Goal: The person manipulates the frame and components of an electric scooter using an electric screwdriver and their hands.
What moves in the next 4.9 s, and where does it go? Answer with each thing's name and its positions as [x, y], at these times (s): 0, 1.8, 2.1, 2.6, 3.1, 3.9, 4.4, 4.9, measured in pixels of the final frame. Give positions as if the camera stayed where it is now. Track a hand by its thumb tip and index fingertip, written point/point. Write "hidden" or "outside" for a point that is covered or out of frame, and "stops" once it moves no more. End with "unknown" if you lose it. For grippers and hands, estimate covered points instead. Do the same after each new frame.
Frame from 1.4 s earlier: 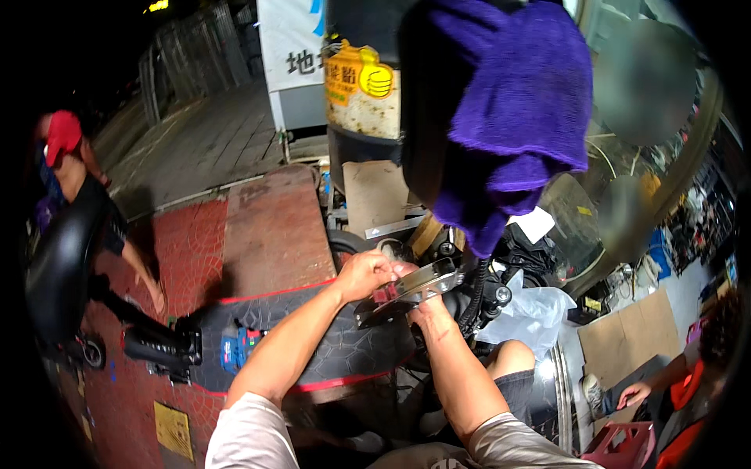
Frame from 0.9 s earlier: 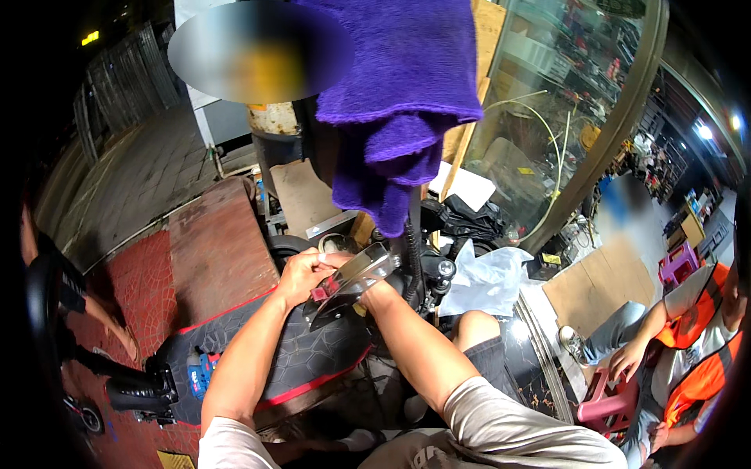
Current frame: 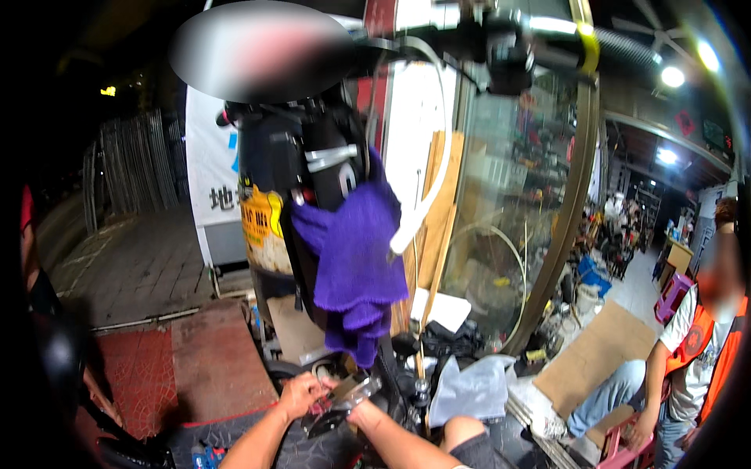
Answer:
left hand: [326, 393]/[317, 393] [329, 391]/[331, 388] [329, 390]/[330, 388] [334, 392]/[328, 390] [328, 390]/[322, 387] [311, 385]/[307, 385] stops
right hand: [324, 379]/[318, 383] [344, 380]/[341, 382] [347, 380]/[344, 385] [357, 377]/[353, 379] [360, 398]/[354, 396] [448, 429]/[443, 438] [488, 400]/[480, 410] [492, 398]/[486, 408]

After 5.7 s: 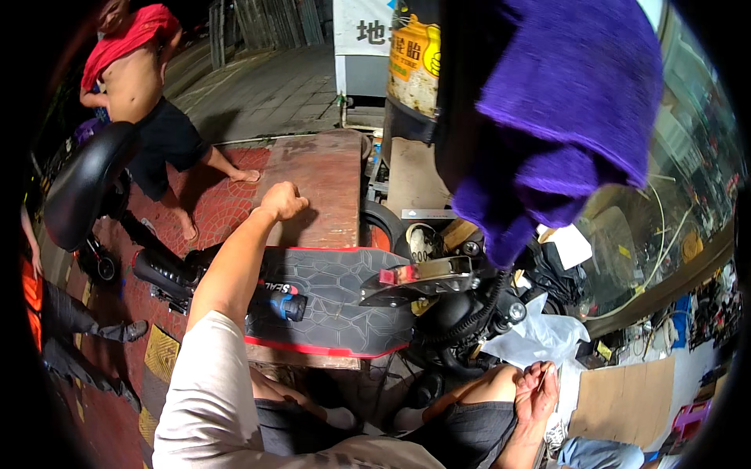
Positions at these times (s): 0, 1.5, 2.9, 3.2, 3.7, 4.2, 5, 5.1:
black and red electric scooter: [334, 303] [334, 303] [334, 303] [334, 303] [334, 303] [368, 308] [353, 319] [359, 319]
left hand: [304, 202]/[295, 202] [250, 236]/[250, 236] [246, 235]/[246, 237] [243, 240]/[239, 248] [375, 246]/[369, 241] [453, 229]/[436, 252] [438, 236]/[430, 255] [426, 232]/[425, 251]
right hand: [555, 366]/[545, 371] [321, 205]/[323, 209] [329, 347]/[325, 341] [445, 402]/[439, 398] [540, 238]/[538, 211] [552, 190]/[515, 192] [519, 165]/[492, 178] [460, 164]/[472, 171]

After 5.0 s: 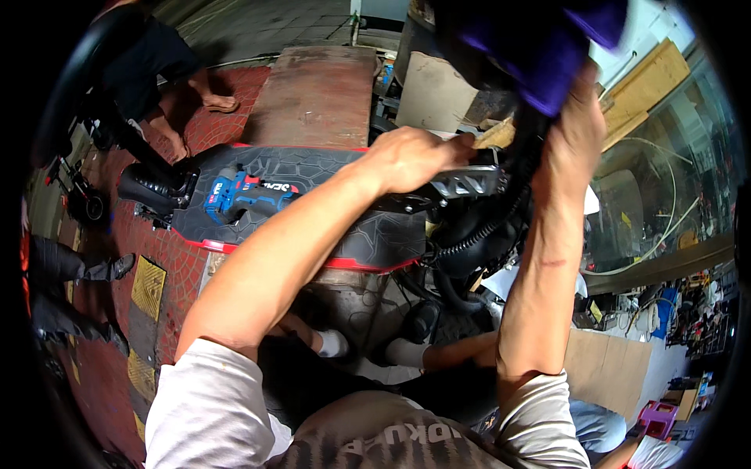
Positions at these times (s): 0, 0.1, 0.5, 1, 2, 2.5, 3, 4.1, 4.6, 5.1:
black and red electric scooter: [358, 229] [364, 229] [356, 225] [348, 241] [318, 210] [331, 209] [331, 209] [315, 212] stops
blue electric screwdriver: [244, 197] [244, 197] [244, 197] [244, 197] [244, 197] [252, 199] [256, 199] [361, 346] [535, 321] [476, 366]
left hand: [470, 137]/[452, 163] [456, 132]/[446, 158] [380, 148]/[375, 145] [351, 210]/[344, 198] [216, 162]/[208, 184] [250, 196]/[226, 205] [246, 212]/[235, 208] [293, 315]/[286, 308] [206, 219]/[213, 212] [184, 232]/[189, 221]
right hand: [579, 66]/[542, 80] [527, 41]/[524, 66] [341, 59]/[424, 19] [342, 70]/[402, 23] [347, 70]/[423, 44] [353, 74]/[430, 77] [351, 73]/[424, 71] [390, 390]/[398, 317] [518, 350]/[547, 332] [466, 376]/[487, 358]

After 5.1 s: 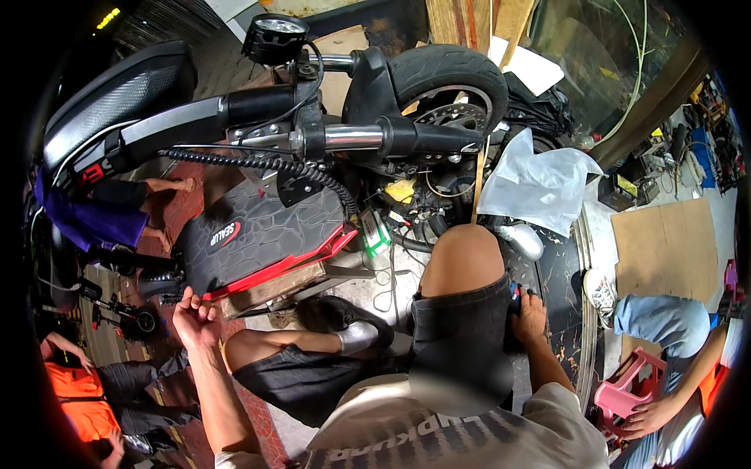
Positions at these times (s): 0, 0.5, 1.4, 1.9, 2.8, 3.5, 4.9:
black and red electric scooter: [270, 232] [267, 221] [264, 229] [265, 232] [269, 232] [275, 233] [281, 222]
left hand: [187, 295]/[187, 286] [163, 258]/[166, 261] [131, 260]/[145, 248] [132, 265]/[153, 247] [141, 251]/[147, 242] [172, 216]/[177, 218] [176, 291]/[181, 289]
right hand: [513, 314]/[526, 285] [402, 214]/[405, 180] [311, 132]/[334, 114] [319, 141]/[343, 132] [338, 131]/[356, 110] [305, 146]/[325, 136] [294, 135]/[311, 113]

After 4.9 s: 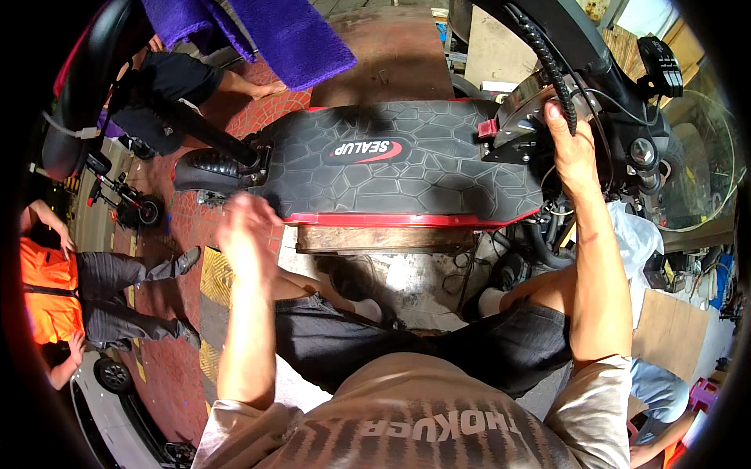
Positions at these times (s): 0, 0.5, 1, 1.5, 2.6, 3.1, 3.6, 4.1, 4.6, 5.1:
black and red electric scooter: [393, 164] [384, 162] [382, 170] [379, 221] [399, 154] [400, 140] [409, 151] [405, 196] [405, 189] [394, 193]
left hand: [245, 199]/[252, 199] [232, 119]/[229, 126] [228, 115]/[224, 125] [224, 125]/[219, 146] [274, 93]/[270, 96] [285, 91]/[282, 96] [283, 93]/[280, 94] [240, 110]/[257, 89] [235, 113]/[256, 91] [249, 102]/[256, 93]
right hand: [546, 105]/[543, 89] [543, 115]/[544, 101] [545, 110]/[544, 101] [564, 96]/[552, 96] [515, 50]/[516, 73] [509, 56]/[513, 80] [511, 55]/[509, 84] [614, 79]/[618, 81] [670, 152]/[680, 147] [668, 173]/[647, 163]

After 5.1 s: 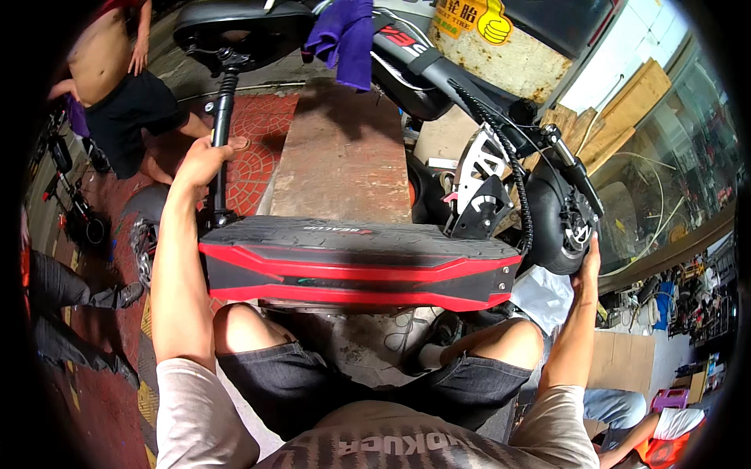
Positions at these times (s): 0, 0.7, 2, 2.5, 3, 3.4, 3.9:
black and red electric scooter: [361, 260] [363, 231] [365, 222] [367, 219] [368, 218] [372, 224] [372, 224]
left hand: [233, 151]/[240, 144] [253, 147]/[254, 144] [250, 149]/[249, 147] [254, 150]/[250, 149] [264, 112]/[253, 111] [340, 160]/[327, 142] [381, 320]/[370, 314]
right hand: [594, 232]/[576, 226] [587, 229]/[572, 232] [579, 253]/[566, 249] [578, 257]/[569, 263] [577, 259]/[569, 267] [614, 267]/[605, 268] [567, 295]/[566, 281]

